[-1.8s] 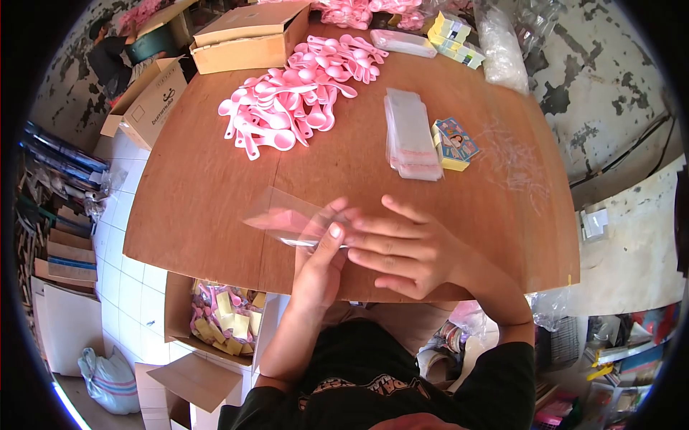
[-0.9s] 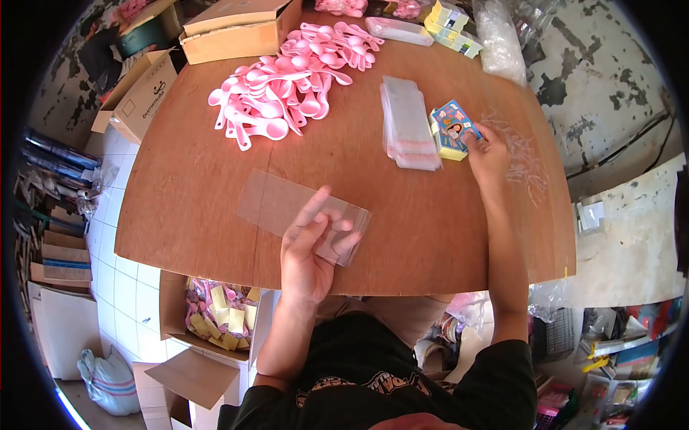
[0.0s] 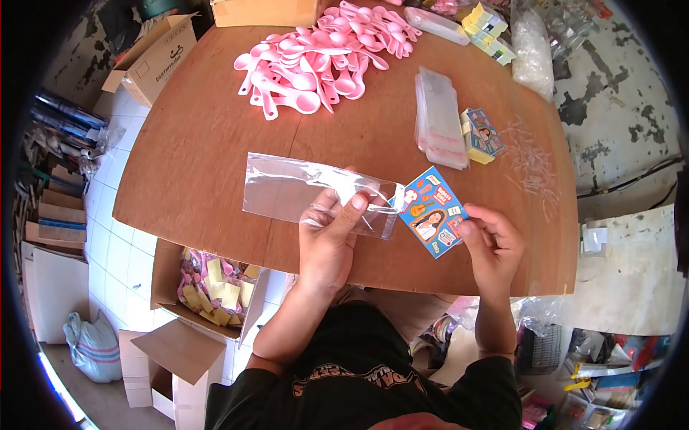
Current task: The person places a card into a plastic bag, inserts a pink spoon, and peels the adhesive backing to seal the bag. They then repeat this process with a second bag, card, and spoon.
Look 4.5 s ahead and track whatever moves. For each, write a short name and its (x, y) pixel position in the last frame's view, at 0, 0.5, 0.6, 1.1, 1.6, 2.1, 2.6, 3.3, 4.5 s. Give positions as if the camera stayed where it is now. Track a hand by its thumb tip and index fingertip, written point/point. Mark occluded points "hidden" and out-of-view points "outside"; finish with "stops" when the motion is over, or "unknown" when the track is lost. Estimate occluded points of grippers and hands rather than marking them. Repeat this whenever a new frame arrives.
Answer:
clear plastic bag: (321, 195) (338, 190) (336, 191) (358, 193) (349, 223) (365, 221) (355, 218) (369, 236) (326, 219)
blue picture card with yellow back: (433, 212) (391, 230) (392, 229) (377, 216) (378, 237) (390, 239) (366, 226) (359, 231) (290, 201)
left hand: (357, 198)/(352, 171) (387, 216)/(384, 189) (385, 214)/(385, 190) (395, 221)/(400, 207) (408, 239)/(416, 222) (375, 229)/(371, 182) (367, 217)/(369, 184) (370, 226)/(370, 187) (290, 185)/(305, 158)
right hand: (464, 227)/(464, 208) (430, 236)/(427, 218) (434, 235)/(429, 214) (413, 241)/(419, 216) (410, 238)/(413, 210) (424, 247)/(425, 239) (393, 253)/(388, 250) (388, 255)/(385, 254) (393, 94)/(396, 74)

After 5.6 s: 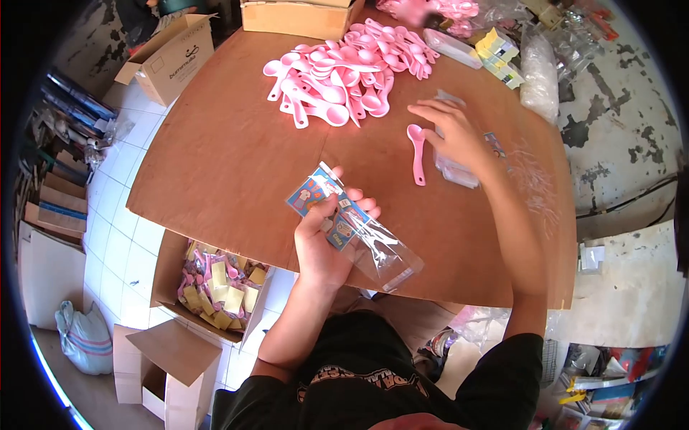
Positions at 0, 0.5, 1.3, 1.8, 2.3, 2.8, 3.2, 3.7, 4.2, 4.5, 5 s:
clear plastic bag: (356, 228) (358, 227) (326, 217) (353, 227) (385, 232) (494, 171) (505, 190) (451, 247) (451, 276) (471, 269) (451, 253)
blue picture card with yellow back: (327, 206) (327, 207) (292, 207) (323, 212) (351, 217) (470, 179) (477, 198) (433, 291) (440, 300) (444, 305) (430, 289)
pink plastic spoon: (417, 150) (397, 160) (403, 246) (391, 243) (405, 234) (495, 170) (513, 193) (459, 278) (461, 283) (472, 293) (460, 276)
thin adhesive backing strip: hidden hidden hidden hidden hidden hidden hidden hidden hidden (492, 236) (520, 182)
left hand: (331, 199)/(340, 171) (330, 197)/(338, 170) (282, 199)/(287, 164) (319, 204)/(323, 169) (355, 204)/(362, 177) (342, 215)/(343, 175) (421, 237)/(409, 189) (438, 232)/(450, 221) (437, 260)/(450, 233) (451, 263)/(465, 240) (427, 244)/(435, 209)
right hand: (425, 127)/(415, 114) (408, 174)/(418, 171) (439, 262)/(430, 235) (430, 261)/(421, 225) (447, 245)/(434, 239) (554, 147)/(547, 139) (540, 174)/(536, 168) (501, 207)/(507, 203) (476, 249)/(478, 237) (505, 218)/(506, 218) (523, 187)/(523, 182)

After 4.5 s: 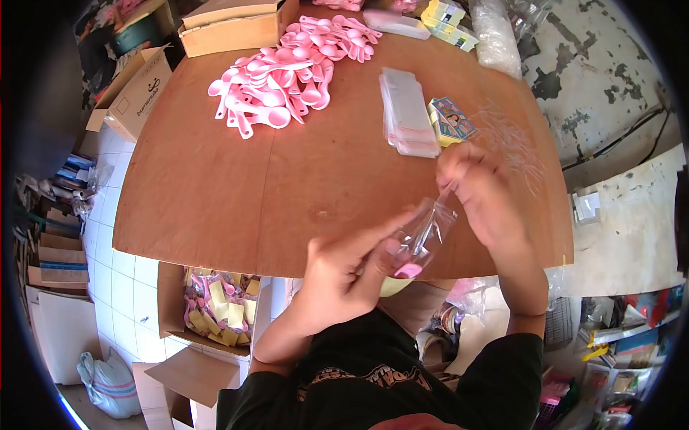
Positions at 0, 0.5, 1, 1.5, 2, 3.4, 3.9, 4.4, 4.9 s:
clear plastic bag: (418, 242) (387, 228) (387, 201) (370, 208) (365, 224) (352, 271) hidden hidden hidden
blue picture card with yellow back: (394, 285) (371, 270) (380, 230) (367, 236) (364, 236) (346, 281) hidden hidden hidden
pink plastic spoon: (409, 269) (382, 252) (392, 214) (380, 202) (377, 199) (365, 247) hidden hidden hidden
thin adhesive backing strip: (439, 202) (486, 141) hidden hidden hidden hidden hidden hidden hidden
left hand: (393, 240)/(405, 212) (357, 224)/(359, 186) (355, 196)/(362, 184) (351, 196)/(353, 181) (341, 193)/(347, 186) (337, 285)/(342, 246) (254, 317)/(251, 300) (341, 330)/(360, 309) (381, 240)/(385, 218)
right hand: (450, 179)/(452, 180) (491, 145)/(489, 141) (452, 172)/(449, 152) (392, 195)/(382, 188) (393, 196)/(385, 190) (392, 215)/(392, 196) (409, 147)/(415, 123) (411, 153)/(424, 125) (403, 157)/(416, 125)

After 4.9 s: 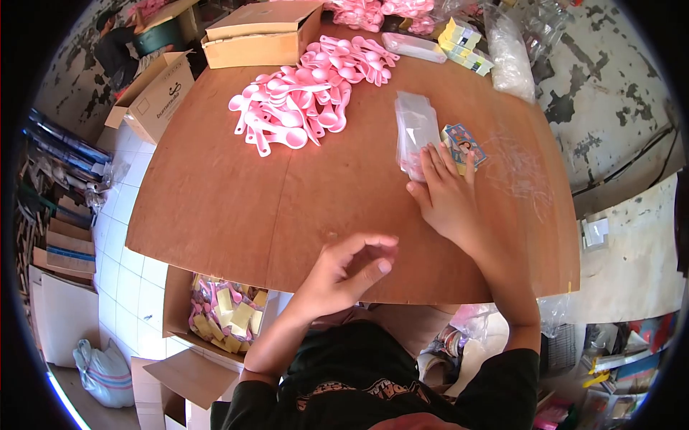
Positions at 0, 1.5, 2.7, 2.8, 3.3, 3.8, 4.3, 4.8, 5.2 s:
clear plastic bag: (417, 134) (319, 210) (298, 212) (293, 212) (277, 214) (281, 214) (292, 219) (284, 224) (306, 219)
blue picture card with yellow back: (464, 144) (465, 141) (420, 171) (388, 198) (364, 221) (355, 227) (349, 240) (363, 216) (349, 238)
left hand: (386, 264)/(392, 244) (340, 230)/(330, 203) (322, 221)/(305, 194) (319, 220)/(301, 194) (312, 220)/(296, 197) (318, 221)/(297, 199) (320, 221)/(309, 197) (315, 220)/(311, 206) (336, 227)/(331, 208)
right hand: (414, 185)/(428, 153) (468, 148)/(480, 143) (445, 170)/(446, 169) (414, 195)/(416, 192) (394, 218)/(395, 216) (384, 224)/(385, 222) (376, 234)/(374, 230) (399, 214)/(394, 211) (380, 234)/(376, 225)

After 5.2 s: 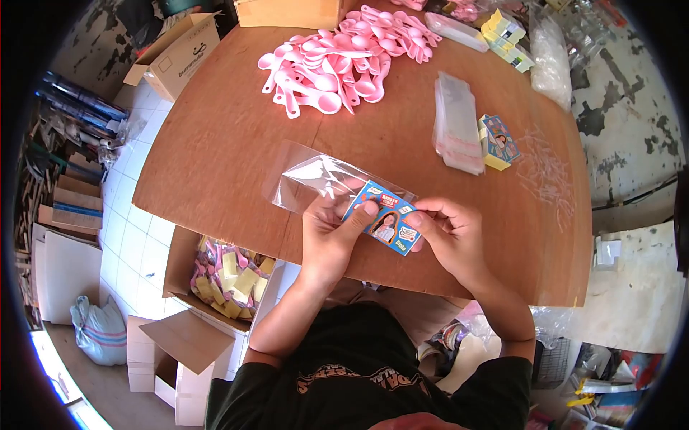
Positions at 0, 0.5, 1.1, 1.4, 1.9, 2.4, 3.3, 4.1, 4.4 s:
clear plastic bag: (336, 190) (363, 194) (384, 202) (390, 194) (385, 206) (392, 211) (375, 224) (329, 210) (322, 209)
blue picture card with yellow back: (384, 217) (375, 206) (394, 206) (400, 203) (385, 211) (391, 213) (364, 218) (295, 194) (290, 194)
pink plastic spoon: hidden hidden hidden hidden hidden hidden (366, 81) (366, 81) (381, 113)
left hand: (368, 203)/(363, 181) (400, 217)/(402, 204) (429, 231)/(437, 223) (415, 211)/(399, 177) (391, 197)/(378, 158) (381, 201)/(347, 152) (374, 208)/(386, 180) (278, 172)/(307, 170) (275, 172)/(306, 168)
right hand: (414, 217)/(410, 207) (419, 225)/(417, 206) (424, 213)/(417, 208) (427, 215)/(421, 212) (414, 230)/(406, 226) (414, 227)/(402, 220) (398, 243)/(416, 216) (389, 108)/(382, 93) (382, 131)/(384, 129)

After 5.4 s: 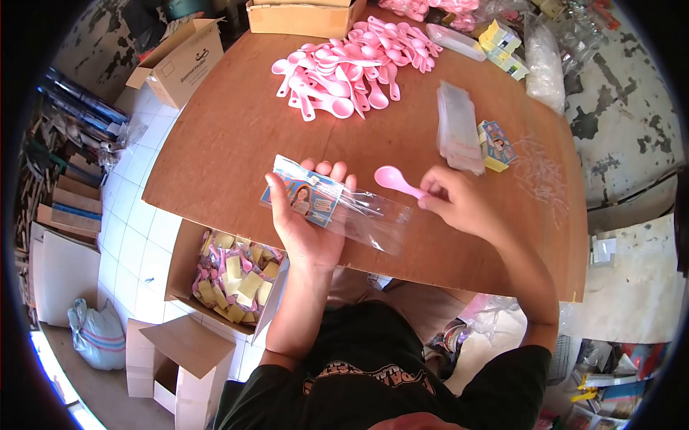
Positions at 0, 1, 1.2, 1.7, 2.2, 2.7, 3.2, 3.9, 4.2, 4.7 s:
clear plastic bag: (336, 205) (345, 203) (360, 204) (505, 176) (448, 219) (445, 244) (462, 257) (428, 234) (450, 228) (452, 205)
blue picture card with yellow back: (303, 192) (315, 191) (330, 194) (487, 186) (434, 255) (425, 280) (430, 288) (422, 262) (435, 247) (451, 233)
pink plastic spoon: (401, 183) (396, 226) (387, 219) (509, 174) (479, 211) (439, 254) (442, 277) (425, 250) (433, 233) (443, 208)
thin adhesive backing strip: hidden hidden hidden hidden hidden hidden (489, 228) (531, 173) hidden hidden
left hand: (263, 177)/(308, 164) (279, 180)/(326, 161) (311, 179)/(350, 167) (304, 185)/(324, 155) (442, 209)/(433, 169) (439, 216)/(446, 201) (434, 249)/(454, 236) (403, 218)/(406, 202) (432, 203)/(431, 194) (443, 221)/(448, 188)
right hand: (426, 201)/(429, 191) (436, 238)/(419, 216) (433, 231)/(418, 198) (549, 152)/(546, 139) (465, 191)/(465, 196) (468, 210)/(473, 199) (498, 216)/(500, 213) (539, 171)/(532, 159) (539, 173)/(535, 154) (463, 210)/(454, 203)

